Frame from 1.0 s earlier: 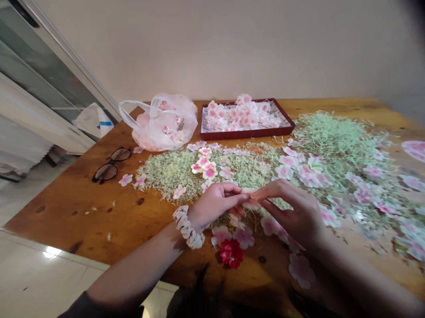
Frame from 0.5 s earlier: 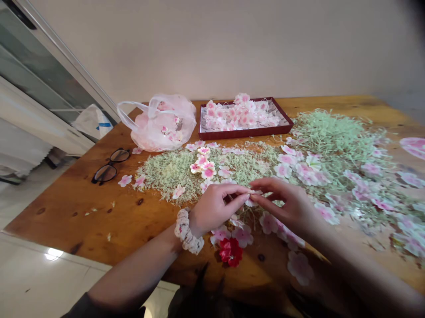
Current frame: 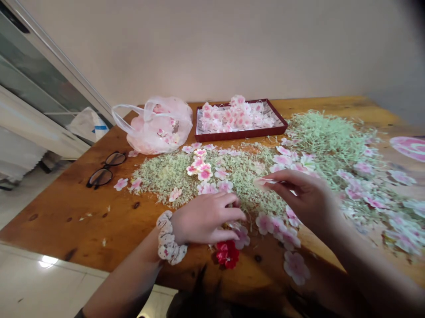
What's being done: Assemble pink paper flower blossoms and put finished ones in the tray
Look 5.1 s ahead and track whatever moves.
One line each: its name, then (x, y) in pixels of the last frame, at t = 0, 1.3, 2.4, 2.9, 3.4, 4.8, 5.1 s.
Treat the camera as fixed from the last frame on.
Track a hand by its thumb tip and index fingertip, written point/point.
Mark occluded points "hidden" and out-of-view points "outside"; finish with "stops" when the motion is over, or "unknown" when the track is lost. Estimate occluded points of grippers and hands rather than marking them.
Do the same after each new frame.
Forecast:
pink paper blossom on a green stem: (264, 184) (248, 208) (263, 228) (263, 236) (262, 241) (259, 226) (243, 222)
left hand: (240, 238)/(242, 221) (248, 205)/(248, 190) (254, 224)/(251, 220) (257, 231)/(256, 225) (257, 235)/(254, 229) (255, 222)/(249, 228) (213, 170)/(210, 162)
right hand: (268, 183)/(264, 182) (255, 210)/(245, 212) (271, 224)/(266, 226) (270, 233)/(263, 236) (275, 238)/(266, 240) (261, 224)/(262, 222) (257, 223)/(247, 224)

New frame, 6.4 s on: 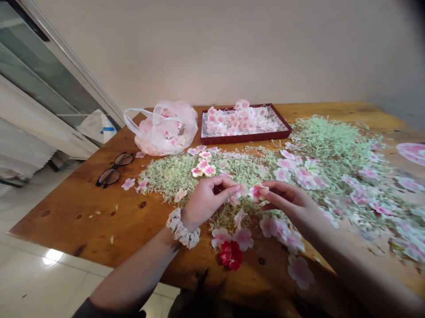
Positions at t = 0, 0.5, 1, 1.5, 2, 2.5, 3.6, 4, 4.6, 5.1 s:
layered pink paper blossom: (256, 192) (258, 195) (254, 197) (258, 180) (249, 191) (266, 183) (253, 195) (252, 195) (252, 194) (247, 191)
left hand: (242, 189)/(240, 193) (257, 203)/(246, 196) (249, 196)/(251, 202) (248, 197)/(247, 199) (245, 190)/(247, 194) (247, 210)/(250, 206) (243, 189)/(243, 190) (252, 193)/(248, 199) (251, 193)/(250, 195) (248, 192)/(246, 195)
right hand: (262, 192)/(255, 190) (256, 196)/(257, 202) (258, 195)/(259, 201) (260, 176)/(255, 184) (254, 188)/(249, 187) (271, 181)/(267, 175) (263, 189)/(266, 195) (259, 191)/(265, 195) (259, 191)/(267, 190) (262, 191)/(261, 191)

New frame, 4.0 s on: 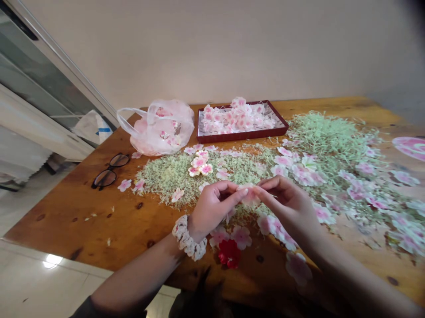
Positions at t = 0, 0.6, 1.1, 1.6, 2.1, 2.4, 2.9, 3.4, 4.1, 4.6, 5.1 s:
layered pink paper blossom: (249, 193) (249, 192) (244, 189) (243, 190) (242, 190) (242, 189) (242, 189) (241, 188) (243, 190) (241, 189) (245, 193)
right hand: (256, 189)/(262, 192) (256, 189)/(264, 188) (259, 189)/(258, 189) (257, 192)/(259, 195) (260, 189)/(258, 185) (263, 185)/(259, 182) (261, 186)/(259, 188) (252, 204)/(252, 207) (263, 184)/(260, 181) (266, 185)/(270, 180) (253, 196)/(256, 188)

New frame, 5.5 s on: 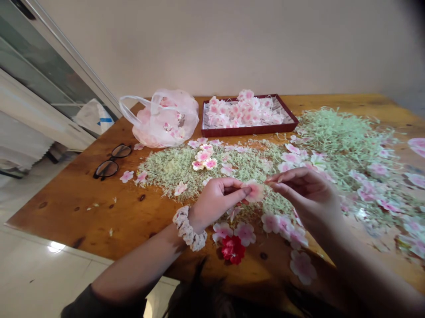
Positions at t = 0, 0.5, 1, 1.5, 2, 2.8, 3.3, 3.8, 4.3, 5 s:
pink paper blossom on a green stem: (233, 212) (233, 212) (233, 212) (233, 212) (233, 212) (233, 212) (233, 212) (233, 212) (233, 212) (247, 194)
layered pink paper blossom: (253, 192) (253, 192) (253, 190) (255, 190) (259, 190) (260, 195) (261, 195) (259, 192) (273, 181) (264, 198)
left hand: (254, 190)/(255, 192) (257, 190)/(257, 197) (255, 189)/(258, 190) (254, 190)/(259, 186) (254, 191)/(260, 188) (256, 192)/(261, 190) (256, 195)/(267, 194) (253, 198)/(262, 186) (225, 204)/(232, 198) (242, 197)/(242, 202)
right hand: (274, 186)/(280, 183) (265, 192)/(269, 190) (264, 194)/(264, 198) (266, 203)/(259, 206) (266, 213)/(261, 212) (276, 223)/(262, 224) (268, 215)/(265, 216) (261, 197)/(257, 192) (276, 183)/(277, 181) (271, 202)/(267, 199)

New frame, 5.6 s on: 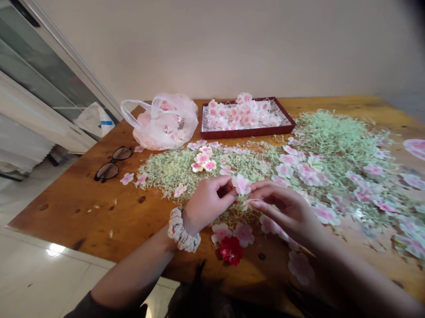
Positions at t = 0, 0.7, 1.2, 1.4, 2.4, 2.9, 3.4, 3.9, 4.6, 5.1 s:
pink paper blossom on a green stem: (241, 185) (243, 197) (236, 205) (231, 214) (242, 230) (242, 230) (237, 221) (263, 144) (262, 114) (262, 114)
layered pink paper blossom: (252, 203) (253, 194) (263, 208) (260, 223) (260, 232) (259, 219) (252, 201) (271, 127) (266, 105) (266, 105)
left hand: (240, 191)/(235, 199) (245, 192)/(253, 188) (240, 183)/(236, 199) (245, 190)/(239, 208) (260, 213)/(248, 228) (257, 205)/(247, 220) (255, 193)/(249, 205) (231, 175)/(236, 176) (213, 175)/(214, 171) (200, 170)/(203, 163)
right hand: (252, 205)/(250, 204) (255, 196)/(254, 195) (264, 205)/(260, 204) (265, 220)/(256, 220) (262, 223)/(257, 230) (258, 214)/(259, 213) (260, 198)/(255, 193) (274, 126)/(268, 129) (280, 148)/(276, 150) (285, 170)/(282, 169)

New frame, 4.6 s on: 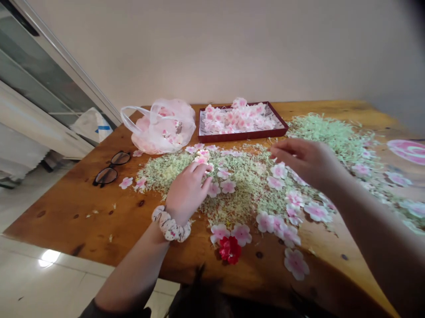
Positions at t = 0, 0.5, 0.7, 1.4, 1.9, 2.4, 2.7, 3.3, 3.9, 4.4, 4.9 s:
pink and white paper petal piece: hidden hidden hidden (198, 163) (201, 162) (207, 165) (247, 192) (257, 182) (248, 188) (248, 191) (263, 180)
left hand: (211, 177)/(212, 173) (199, 173)/(202, 166) (198, 168)/(198, 162) (199, 165)/(200, 165) (202, 165)/(201, 166) (207, 166)/(210, 161) (235, 193)/(244, 189) (242, 188)/(244, 188) (243, 187)/(248, 193) (245, 189)/(247, 198) (218, 165)/(220, 173)
right hand: (274, 150)/(271, 153) (279, 171)/(276, 170) (276, 174)/(273, 173) (272, 176)/(268, 176) (270, 177)/(266, 177) (261, 182)/(259, 185) (255, 184)/(246, 193) (260, 184)/(255, 178) (254, 189)/(255, 192) (253, 189)/(261, 199) (266, 177)/(263, 177)

